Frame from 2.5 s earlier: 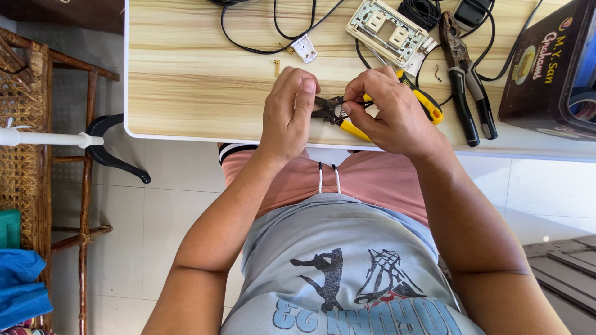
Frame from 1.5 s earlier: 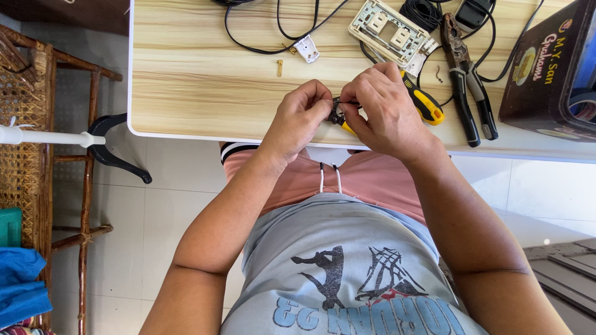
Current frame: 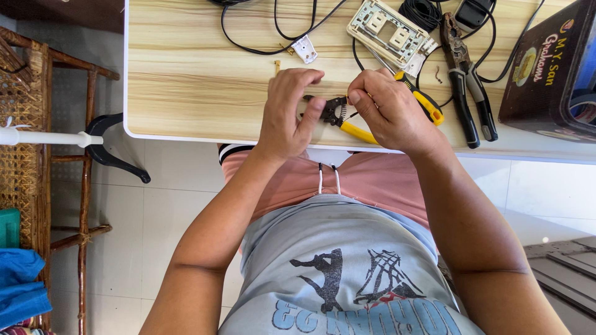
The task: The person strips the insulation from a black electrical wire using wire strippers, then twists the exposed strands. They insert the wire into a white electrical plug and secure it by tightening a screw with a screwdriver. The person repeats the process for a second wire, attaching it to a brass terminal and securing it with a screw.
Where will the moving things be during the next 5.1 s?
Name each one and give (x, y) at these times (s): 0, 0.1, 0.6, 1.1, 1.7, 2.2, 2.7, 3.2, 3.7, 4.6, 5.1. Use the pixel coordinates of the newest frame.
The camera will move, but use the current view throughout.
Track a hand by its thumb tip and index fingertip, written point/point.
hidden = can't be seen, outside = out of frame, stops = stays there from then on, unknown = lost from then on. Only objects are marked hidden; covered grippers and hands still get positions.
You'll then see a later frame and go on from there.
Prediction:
left hand: (325, 97)/(321, 77) (315, 86)/(322, 96) (326, 88)/(330, 111) (331, 93)/(332, 111) (333, 94)/(330, 98) (336, 97)/(332, 99) (320, 90)/(324, 93) (335, 98)/(329, 101) (334, 96)/(331, 96) (332, 87)/(330, 99) (336, 96)/(334, 101)
right hand: (351, 94)/(354, 98) (350, 97)/(353, 97) (346, 108)/(352, 101) (346, 104)/(352, 100) (345, 100)/(352, 99) (350, 93)/(355, 101) (351, 97)/(353, 95) stops

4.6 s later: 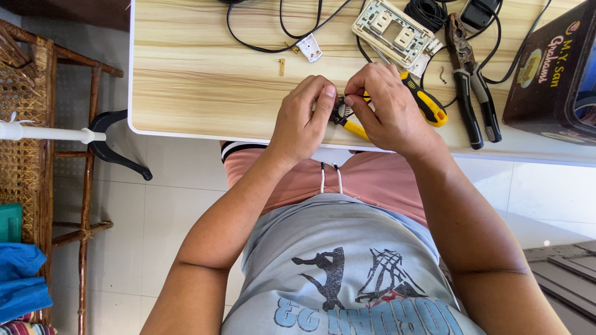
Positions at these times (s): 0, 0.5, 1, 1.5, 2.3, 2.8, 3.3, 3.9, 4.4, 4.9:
left hand: (332, 87)/(331, 98) (336, 95)/(334, 100) (339, 94)/(336, 98) (340, 99)/(334, 97) (332, 94)/(330, 100) (335, 94)/(330, 97) (336, 95)/(331, 95) (318, 86)/(325, 86) (333, 86)/(331, 93) (335, 90)/(332, 93)
right hand: (349, 101)/(352, 94) (348, 100)/(351, 96) (350, 93)/(354, 95) (354, 88)/(360, 105) (344, 100)/(351, 94) (345, 95)/(349, 91) (349, 89)/(353, 98) (349, 84)/(353, 94) (348, 95)/(349, 90) (348, 96)/(351, 90)

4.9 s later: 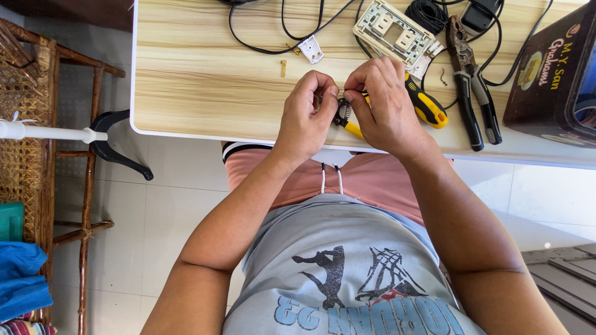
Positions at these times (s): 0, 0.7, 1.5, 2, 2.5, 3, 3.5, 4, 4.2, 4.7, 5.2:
black electrical wire: (350, 90) (348, 96) (347, 97) (346, 101) (355, 99) (365, 89) (342, 83) (314, 67) (313, 70) (309, 75) (311, 77)
white electrical plug: (311, 49) (311, 49) (311, 49) (311, 49) (311, 49) (318, 50) (285, 77) (269, 80) (271, 81) (278, 86) (281, 87)
left hand: (336, 89)/(334, 92) (336, 93)/(333, 93) (337, 100)/(334, 104) (335, 105)/(332, 108) (331, 101)/(325, 102) (304, 52)/(319, 39) (293, 91)/(284, 61) (280, 96)/(265, 60) (282, 95)/(267, 60) (285, 96)/(276, 66) (289, 97)/(282, 66)
right hand: (350, 95)/(353, 89) (351, 84)/(356, 100) (352, 91)/(349, 89) (343, 110)/(346, 101) (351, 103)/(355, 102) (368, 96)/(358, 75) (345, 84)/(339, 86) (320, 66)/(315, 62) (318, 67)/(312, 65) (315, 73)/(311, 67) (314, 77)/(310, 72)

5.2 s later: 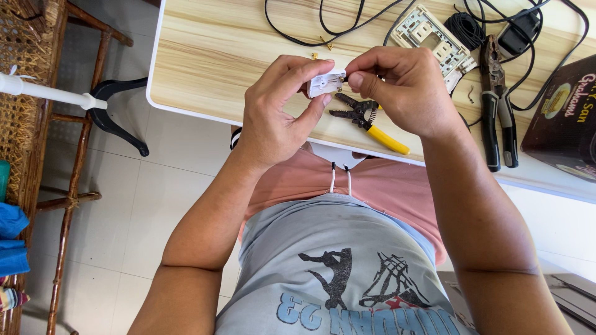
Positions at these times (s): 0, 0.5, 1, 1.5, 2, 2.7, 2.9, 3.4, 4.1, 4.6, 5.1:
black electrical wire: (348, 79) (350, 87) (351, 84) (351, 83) (346, 83) (355, 79) (353, 83) (351, 80) (356, 83) (349, 78) (393, 25)
white electrical plug: (326, 84) (334, 88) (337, 75) (336, 74) (325, 85) (326, 90) (328, 89) (330, 84) (337, 87) (327, 78) (326, 86)
left hand: (327, 96)/(330, 63) (334, 102)/(340, 67) (332, 86)/(319, 67) (333, 82)/(315, 78) (335, 89)/(342, 79) (335, 93)/(335, 82) (337, 91)/(325, 70) (336, 86)/(320, 67) (345, 89)/(347, 79) (331, 80)/(334, 64) (333, 86)/(334, 77)
right hand: (352, 79)/(348, 73) (352, 88)/(351, 75) (352, 91)/(357, 60) (349, 90)/(354, 61) (351, 79)/(347, 60) (348, 88)/(346, 69) (354, 86)/(354, 75) (354, 85)/(352, 74) (359, 85)/(357, 77) (362, 87)/(354, 73) (359, 91)/(346, 82)

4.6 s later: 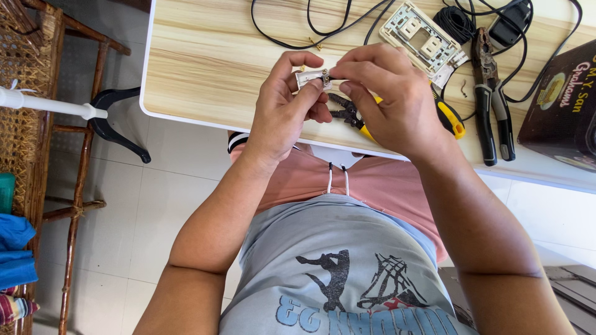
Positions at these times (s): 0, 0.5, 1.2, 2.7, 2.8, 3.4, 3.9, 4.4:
black electrical wire: (335, 78) (376, 23) (353, 84) (338, 72) stops
white electrical plug: (313, 79) (314, 86) (319, 92) (308, 91) (308, 91) (322, 97) stops
yellow and black screwdriver: (441, 106) (441, 106) (441, 106) (441, 94) (443, 93) (404, 114) stops
left hand: (318, 81)/(320, 65) (321, 87)/(322, 78) (331, 95)/(328, 76) (317, 91)/(314, 76) (316, 91)/(313, 77) (325, 100)/(327, 80) stops
right hand: (348, 86)/(339, 73) (345, 90)/(331, 83) (349, 96)/(335, 91) (448, 118)/(456, 100) (453, 112)/(459, 96) (417, 129)/(414, 111) stops

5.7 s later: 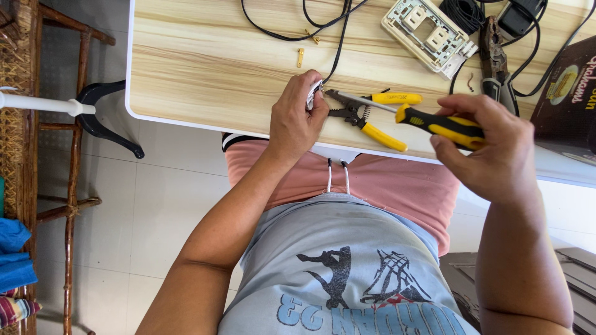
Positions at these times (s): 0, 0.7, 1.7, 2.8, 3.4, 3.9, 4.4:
black electrical wire: (333, 71) (334, 70) (334, 71) (346, 64) (336, 80) (338, 85) (345, 79)
white electrical plug: (314, 94) (315, 94) (315, 96) (313, 77) (319, 81) (320, 82) (330, 66)
yellow and black screwdriver: (412, 116) (407, 114) (408, 108) (424, 80) stops
left hand: (320, 93)/(320, 75) (320, 94)/(320, 76) (321, 96)/(322, 79) (320, 86)/(310, 66) (322, 88)/(319, 67) (328, 88)/(324, 59) (327, 75)/(323, 49)
right hand: (435, 132)/(446, 100) (427, 133)/(432, 113) (434, 124)/(463, 84) (430, 107)/(443, 81) (346, 79)/(341, 76) (342, 85)/(338, 84) (342, 80)/(340, 77)

